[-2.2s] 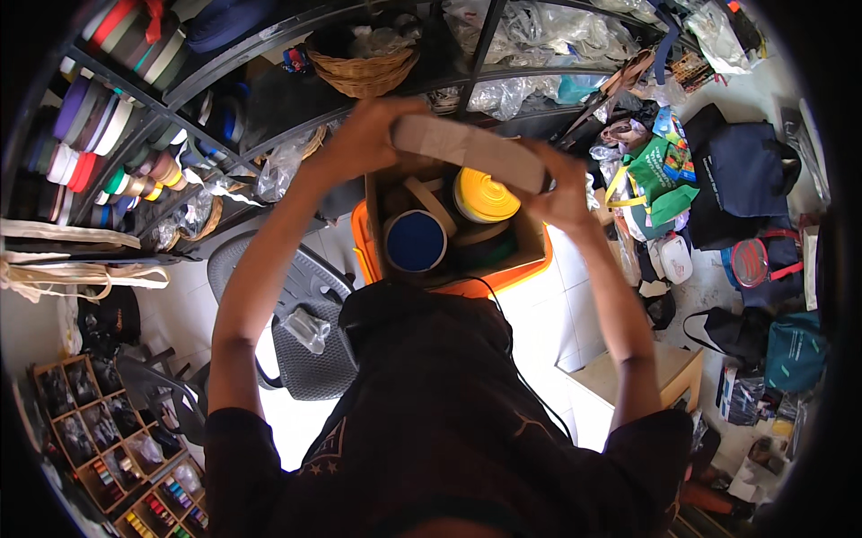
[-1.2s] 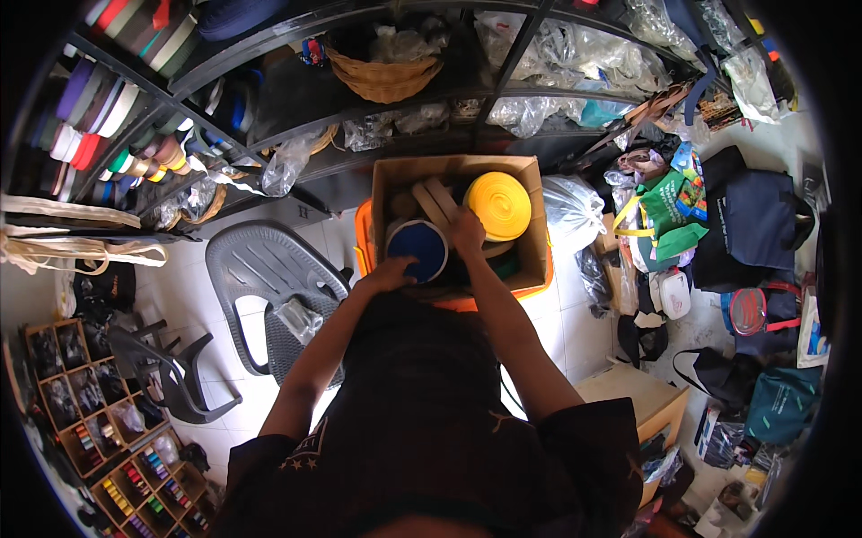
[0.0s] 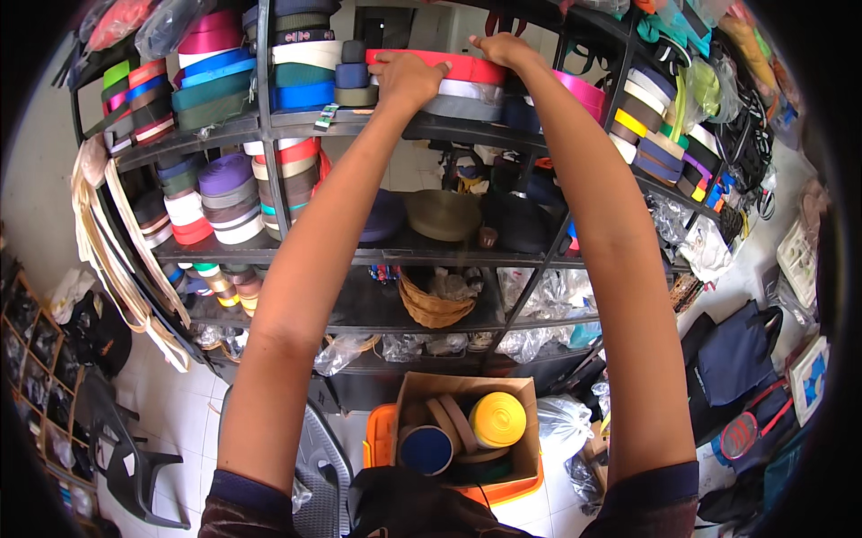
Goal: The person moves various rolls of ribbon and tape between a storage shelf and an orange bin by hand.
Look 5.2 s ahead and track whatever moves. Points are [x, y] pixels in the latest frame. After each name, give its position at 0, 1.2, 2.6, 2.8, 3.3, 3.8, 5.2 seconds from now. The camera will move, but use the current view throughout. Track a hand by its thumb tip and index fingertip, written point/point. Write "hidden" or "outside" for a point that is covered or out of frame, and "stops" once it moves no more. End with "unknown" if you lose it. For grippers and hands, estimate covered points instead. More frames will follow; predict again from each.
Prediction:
large red webbing roll: [442, 66] [444, 60] [413, 51] [413, 44] [451, 19] [574, 223] [454, 405]
left hand: [449, 68]/[395, 62] [441, 71]/[378, 60] [360, 65]/[354, 41] [354, 67]/[355, 45] [353, 49]/[341, 38] [466, 136]/[461, 74] [418, 478]/[421, 463]
right hand: [462, 37]/[490, 47] [468, 34]/[493, 41] [460, 64]/[445, 38] [459, 61]/[445, 34] [492, 41]/[476, 1] [640, 239]/[649, 184] [462, 410]/[474, 399]

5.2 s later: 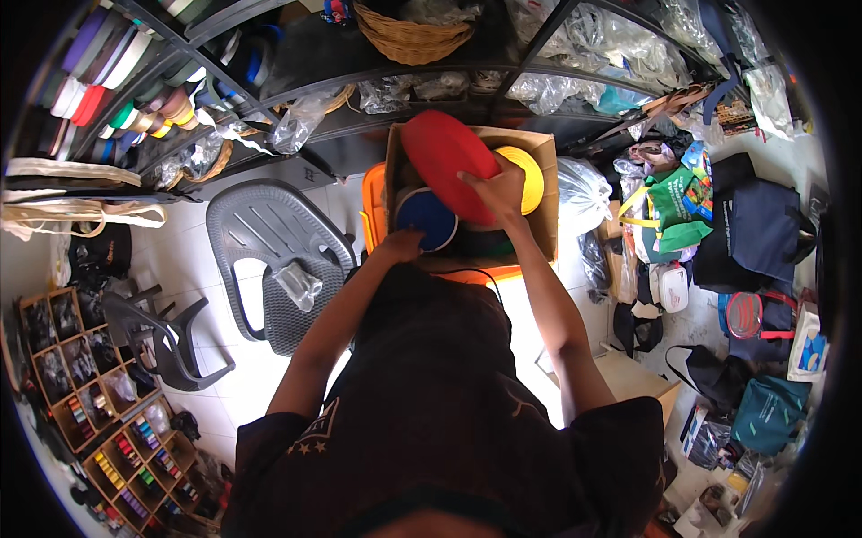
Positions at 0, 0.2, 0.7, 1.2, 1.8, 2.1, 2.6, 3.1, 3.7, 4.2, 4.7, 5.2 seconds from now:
large red webbing roll: [453, 167] [464, 170] [502, 186] [491, 193] stops
left hand: [420, 254]/[423, 235] [419, 256]/[422, 236] [415, 255]/[417, 232] [412, 255]/[413, 234] [424, 187]/[421, 179] [424, 84]/[431, 76] [326, 264]/[332, 268] [322, 297]/[329, 296] [304, 260]/[312, 256] [309, 274]/[317, 271] [312, 150]/[319, 127] unknown
right hand: [463, 173]/[479, 158] [477, 177]/[493, 163] [526, 205]/[532, 203] [510, 222]/[525, 233] [506, 216]/[532, 212] [572, 28]/[599, 20] unknown

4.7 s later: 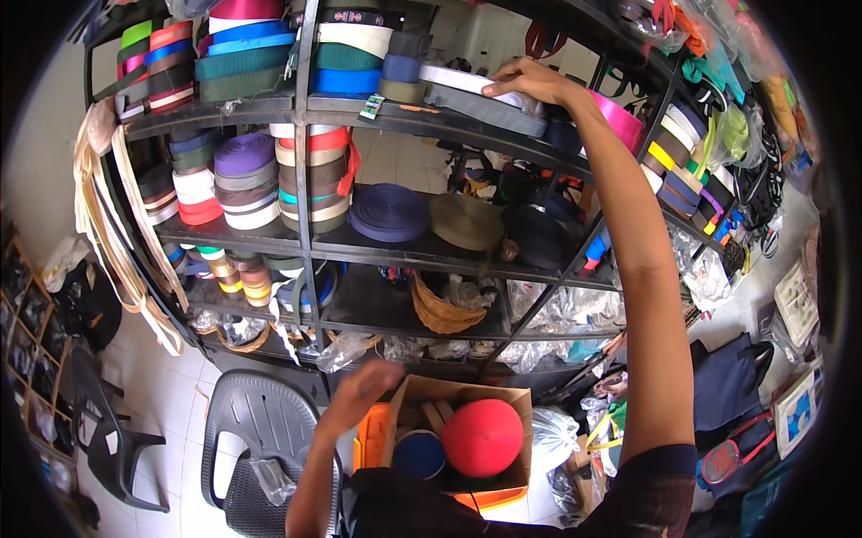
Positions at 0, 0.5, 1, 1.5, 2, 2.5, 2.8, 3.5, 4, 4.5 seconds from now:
large white webbing roll: [474, 85] [475, 70] [472, 66] [478, 55] [495, 14] [543, 26] [566, 60] [633, 152] [629, 256] [588, 291]
left hand: [392, 381]/[398, 367] [490, 78]/[479, 70] [490, 79]/[491, 71] [517, 77]/[503, 72] [523, 73]/[501, 66] outside [498, 2]/[517, 9] [616, 53]/[606, 54] [685, 185]/[657, 166] [658, 242]/[651, 199]
right hand: [490, 94]/[498, 83] [487, 85]/[503, 72] [495, 83]/[495, 58] [504, 64]/[504, 51] [547, 32]/[539, 7] [619, 62]/[605, 23] [640, 111]/[626, 60] [658, 227]/[687, 196] [602, 298]/[641, 293] [518, 348]/[576, 323]

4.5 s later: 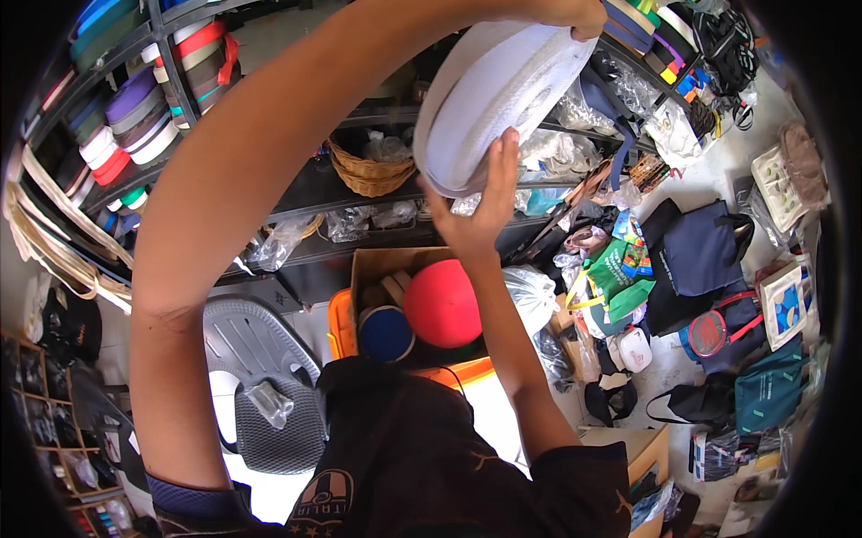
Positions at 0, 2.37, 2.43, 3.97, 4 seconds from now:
large white webbing roll: [501, 102] [553, 296] [553, 307] [476, 289] [475, 290]
left hand: [574, 27]/outside [555, 123]/[554, 120] [545, 101]/[548, 110] [454, 304]/[454, 268] [454, 303]/[451, 269]
right hand: [431, 183]/[493, 140] [590, 305]/[586, 275] [586, 311]/[587, 284] [497, 298]/[514, 269] [493, 297]/[509, 268]

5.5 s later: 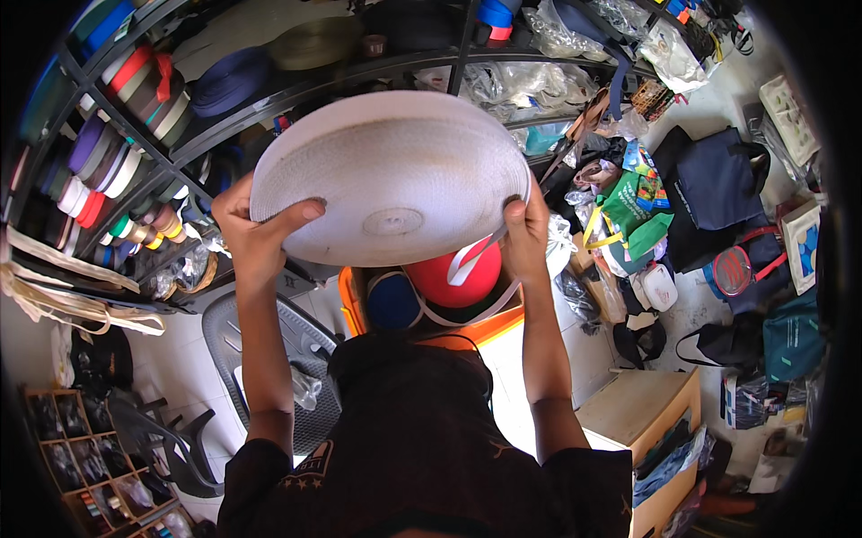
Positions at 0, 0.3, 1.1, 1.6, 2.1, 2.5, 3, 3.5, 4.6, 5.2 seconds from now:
large white webbing roll: [391, 182] [394, 132] [441, 190] [426, 141] [443, 213] [405, 134] [419, 156] [429, 145] [437, 126] [434, 194]
left hand: [319, 209]/[296, 173] [311, 179]/[298, 165] [355, 181]/[359, 174] [330, 195]/[351, 171] [387, 202]/[377, 188] [322, 184]/[326, 169] [321, 183]/[329, 167] [321, 167]/[331, 155] [365, 182]/[390, 159] [374, 212]/[391, 198]
right hand: [502, 207]/[496, 170] [481, 193]/[483, 172] [517, 180]/[526, 161] [526, 154]/[527, 140] [495, 190]/[503, 171] [500, 149]/[501, 137] [505, 157]/[511, 145] [505, 171]/[532, 144] [497, 196]/[532, 174] [505, 207]/[524, 197]

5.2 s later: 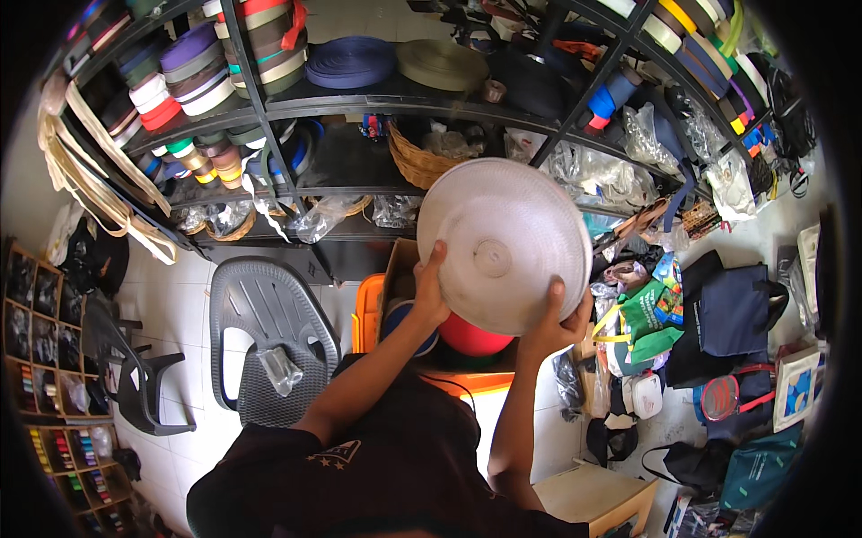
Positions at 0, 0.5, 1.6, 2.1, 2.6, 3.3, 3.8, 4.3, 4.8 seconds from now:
large white webbing roll: [501, 247] [502, 229] [481, 312] [484, 312] [484, 310] [480, 312] [477, 314] [478, 315] [470, 315]
left hand: [441, 242]/[455, 235] [431, 229]/[455, 216] unknown
right hand: [560, 282]/[576, 278] [546, 293]/[576, 284] [505, 323]/[510, 326] [506, 324]/[505, 330] [507, 322]/[502, 345] [516, 337]/[514, 338] [513, 344]/[513, 342] [503, 345]/[505, 344] [492, 351]/[504, 349]

